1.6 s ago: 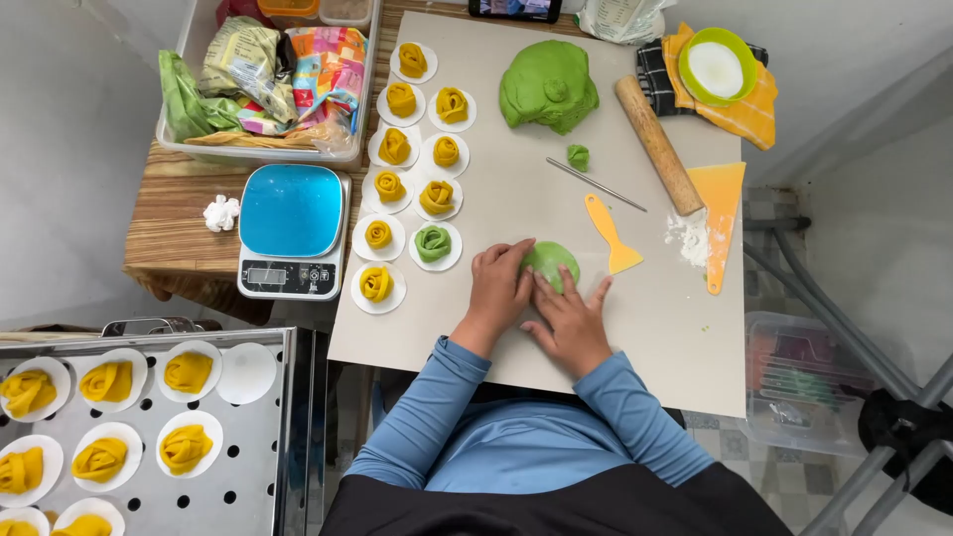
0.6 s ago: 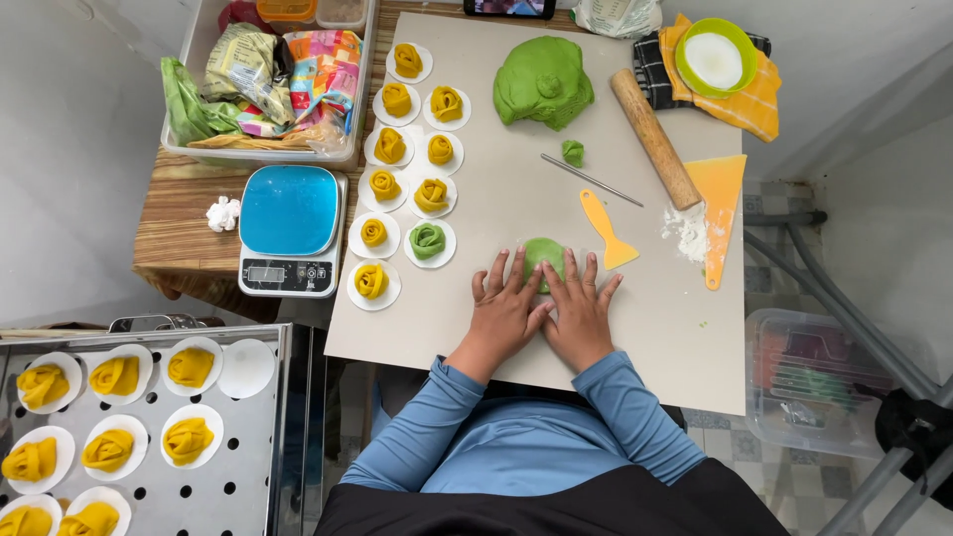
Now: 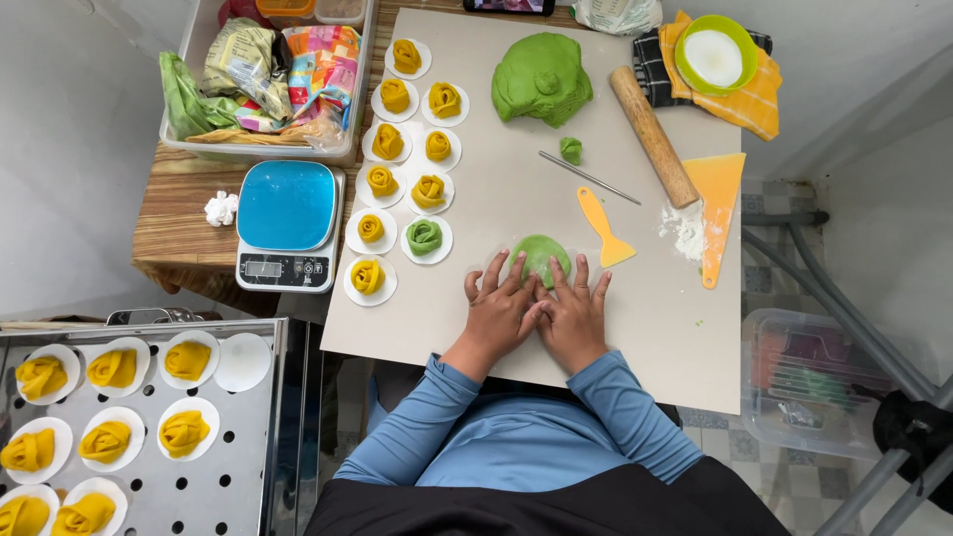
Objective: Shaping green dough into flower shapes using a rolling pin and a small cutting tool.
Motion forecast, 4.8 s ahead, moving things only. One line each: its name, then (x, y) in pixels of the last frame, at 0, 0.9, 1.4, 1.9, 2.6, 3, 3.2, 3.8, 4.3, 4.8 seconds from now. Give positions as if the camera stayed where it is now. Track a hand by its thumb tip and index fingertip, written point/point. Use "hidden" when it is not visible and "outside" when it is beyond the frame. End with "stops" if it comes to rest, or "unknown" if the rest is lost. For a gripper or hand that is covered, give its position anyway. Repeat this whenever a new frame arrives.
left hand: (546, 305)/(533, 278) (550, 304)/(534, 274) (553, 304)/(534, 269) (547, 298)/(522, 264) (543, 292)/(511, 255) (548, 297)/(513, 253) (550, 296)/(514, 251) (559, 287)/(525, 241) stops
right hand: (537, 307)/(532, 279) (539, 301)/(539, 272) (537, 299)/(542, 271) (543, 298)/(553, 263) (536, 296)/(565, 256) (540, 298)/(563, 254) (540, 298)/(565, 248) (545, 288)/(552, 236) (524, 288)/(536, 237) (533, 279)/(543, 236)

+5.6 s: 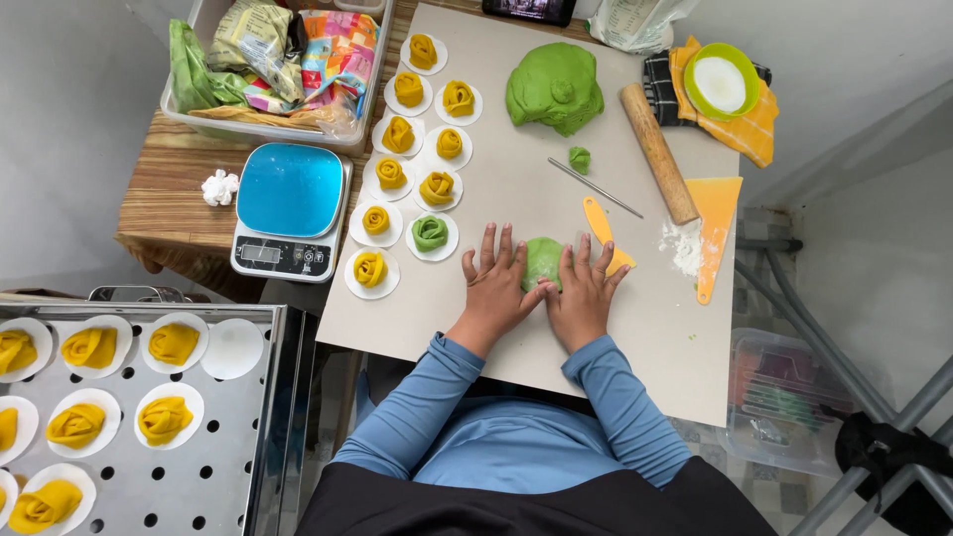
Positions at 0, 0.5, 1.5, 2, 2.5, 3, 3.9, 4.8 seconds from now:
wooden rolling pin: (658, 153) (658, 153) (658, 153) (658, 153) (655, 143) (586, 195) (548, 280) (546, 262)
small orange scraper with handle: (606, 240) (606, 240) (606, 240) (627, 266) (639, 255) stops
left hand: (555, 286)/(521, 246) (542, 278)/(519, 258) (550, 301)/(544, 269) (553, 301)/(545, 261) (564, 320)/(564, 267) (544, 288)/(550, 280) (530, 290)/(514, 247) (538, 242)/(514, 198)
right hand: (547, 286)/(567, 249) (542, 281)/(563, 256) (544, 277)/(572, 243) (596, 280)/(616, 264) (659, 174)/(678, 150) (600, 236)/(609, 200) (549, 297)/(570, 250) (560, 241)/(567, 207)

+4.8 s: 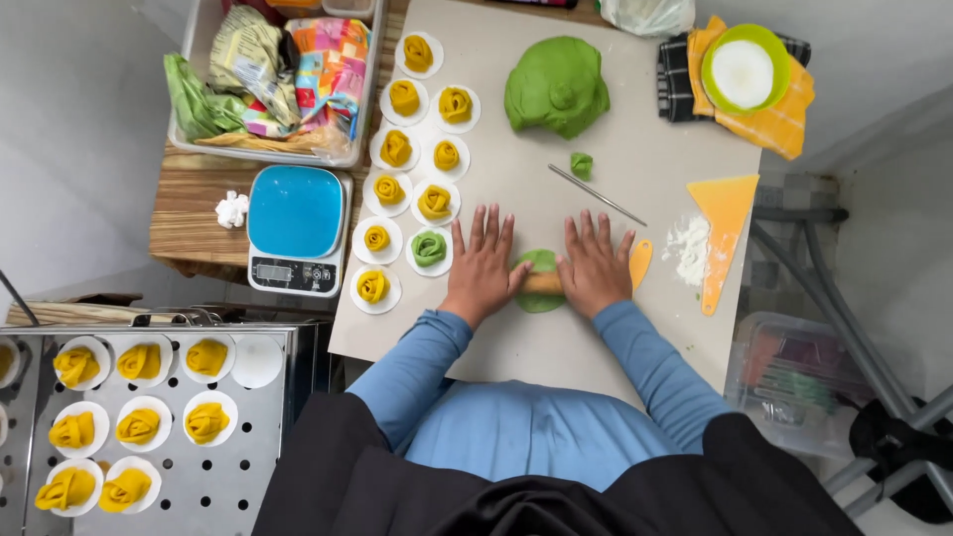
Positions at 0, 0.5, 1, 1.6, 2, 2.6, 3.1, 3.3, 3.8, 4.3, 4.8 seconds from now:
wooden rolling pin: (542, 283) (540, 252) (537, 272) (539, 302) (541, 307) (541, 285) (539, 302) (540, 316) (542, 292) (542, 263) (541, 264)
left hand: (532, 266)/(510, 218) (532, 205)/(506, 157) (529, 245)/(508, 194) (521, 314)/(509, 266) (526, 318)/(511, 269) (532, 272)/(504, 220) (521, 314)/(507, 266) (518, 335)/(507, 285) (537, 285)/(509, 234) (540, 229)/(508, 180) (536, 231)/(503, 185)
right hand: (558, 258)/(568, 221) (558, 204)/(582, 155) (556, 237)/(578, 194) (559, 294)/(570, 257) (560, 303)/(575, 264) (562, 253)/(575, 216) (562, 297)/(571, 258) (560, 318)/(575, 278) (552, 279)/(574, 238) (555, 223)/(585, 176) (555, 224)/(583, 181)

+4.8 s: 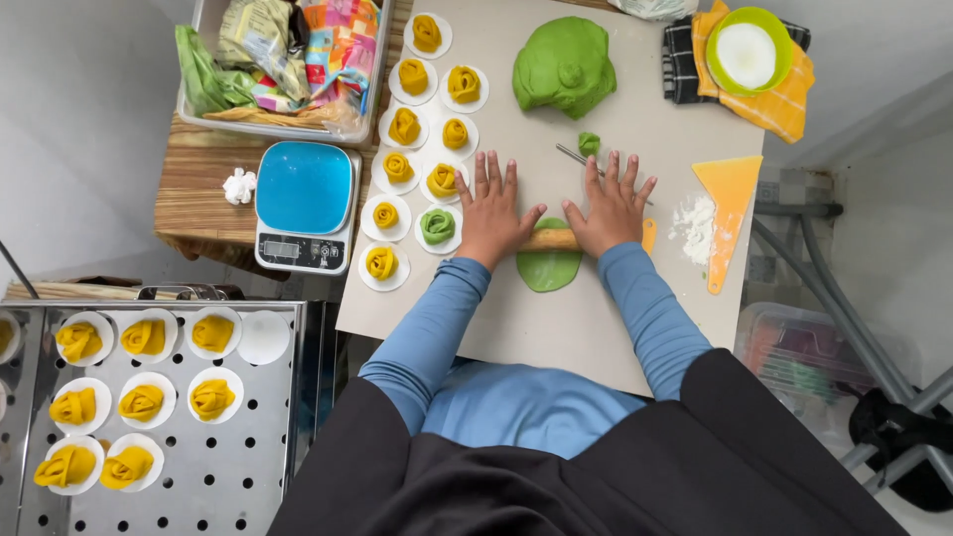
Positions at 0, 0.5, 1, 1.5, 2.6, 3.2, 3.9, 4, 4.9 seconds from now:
wooden rolling pin: (551, 240) (555, 264) (548, 267) (550, 255) (550, 267) (551, 266) (556, 263) (562, 259) (601, 256)
left hand: (546, 207)/(513, 163) (546, 254)/(519, 209) (534, 271)/(513, 219) (538, 247)/(515, 191) (534, 266)/(522, 235) (524, 279)/(519, 243) (499, 277)/(477, 231) (503, 281)/(481, 233) (558, 237)/(556, 230)
right hand: (564, 201)/(591, 159) (572, 245)/(589, 205) (570, 253)/(588, 212) (571, 231)/(589, 189) (566, 264)/(572, 242) (561, 277)/(570, 246) (574, 273)/(585, 246) (577, 272)/(592, 246) (611, 276)/(638, 252)

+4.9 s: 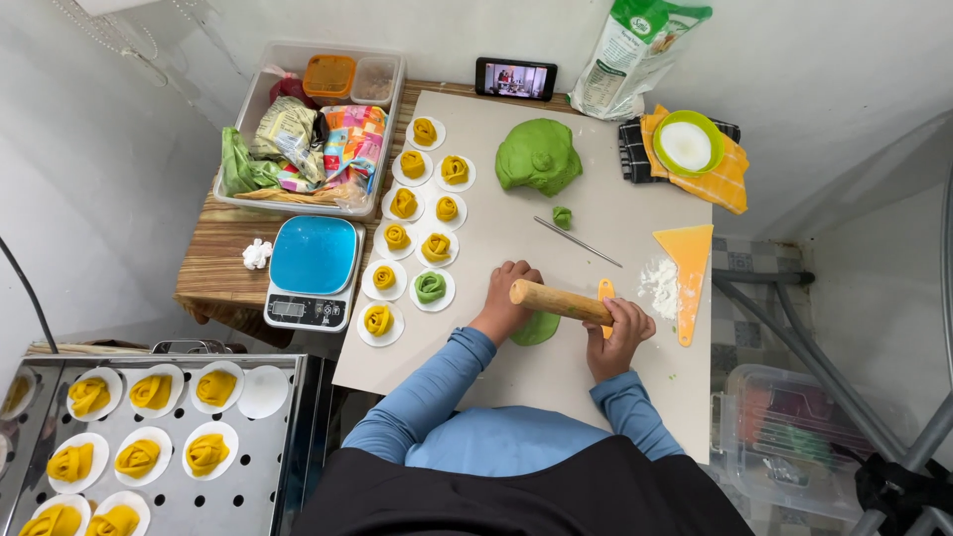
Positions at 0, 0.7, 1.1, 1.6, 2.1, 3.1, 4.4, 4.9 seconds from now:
flat green dough disc: (533, 319) (527, 305) (523, 300) stops
wooden rolling pin: (573, 305) (584, 299) (580, 297) (573, 290) (533, 297) (526, 290) (524, 294) (523, 318)
left hand: (538, 293)/(536, 287) (501, 288)/(489, 264) (517, 331)/(491, 287) (519, 337)/(493, 284) (507, 286)/(486, 248) (502, 270)/(491, 244) (500, 279)/(485, 251) (496, 338)/(484, 305)
right hand: (583, 322)/(606, 301) (594, 319)/(617, 300) (590, 319)/(615, 300) (586, 310)/(610, 293) (539, 308)/(550, 285) (549, 277)/(549, 261) (549, 282)/(551, 260) (545, 337)/(554, 304)

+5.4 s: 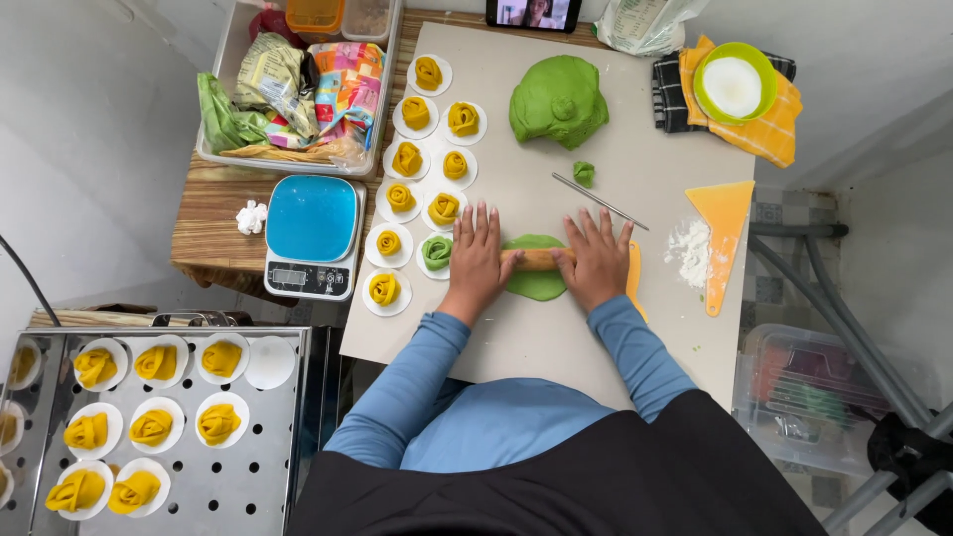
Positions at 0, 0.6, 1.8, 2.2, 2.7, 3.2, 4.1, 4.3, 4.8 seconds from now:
wooden rolling pin: (539, 259) (538, 249) (540, 267) (540, 247) (540, 246) (540, 268) (542, 283) (540, 265) (540, 246)
left hand: (526, 252)/(496, 211) (520, 231)/(491, 192) (529, 267)/(497, 224) (532, 227)/(496, 183) (532, 227)/(496, 184) (526, 267)/(499, 224) (530, 302)/(503, 256) (531, 266)/(503, 224) (527, 224)/(495, 188)
right hand: (549, 250)/(567, 219) (558, 229)/(571, 201) (547, 267)/(569, 229) (554, 222)/(572, 188) (555, 222)/(573, 186) (554, 261)/(571, 225) (556, 296)/(575, 256) (552, 258)/(570, 223) (558, 219)/(571, 189)

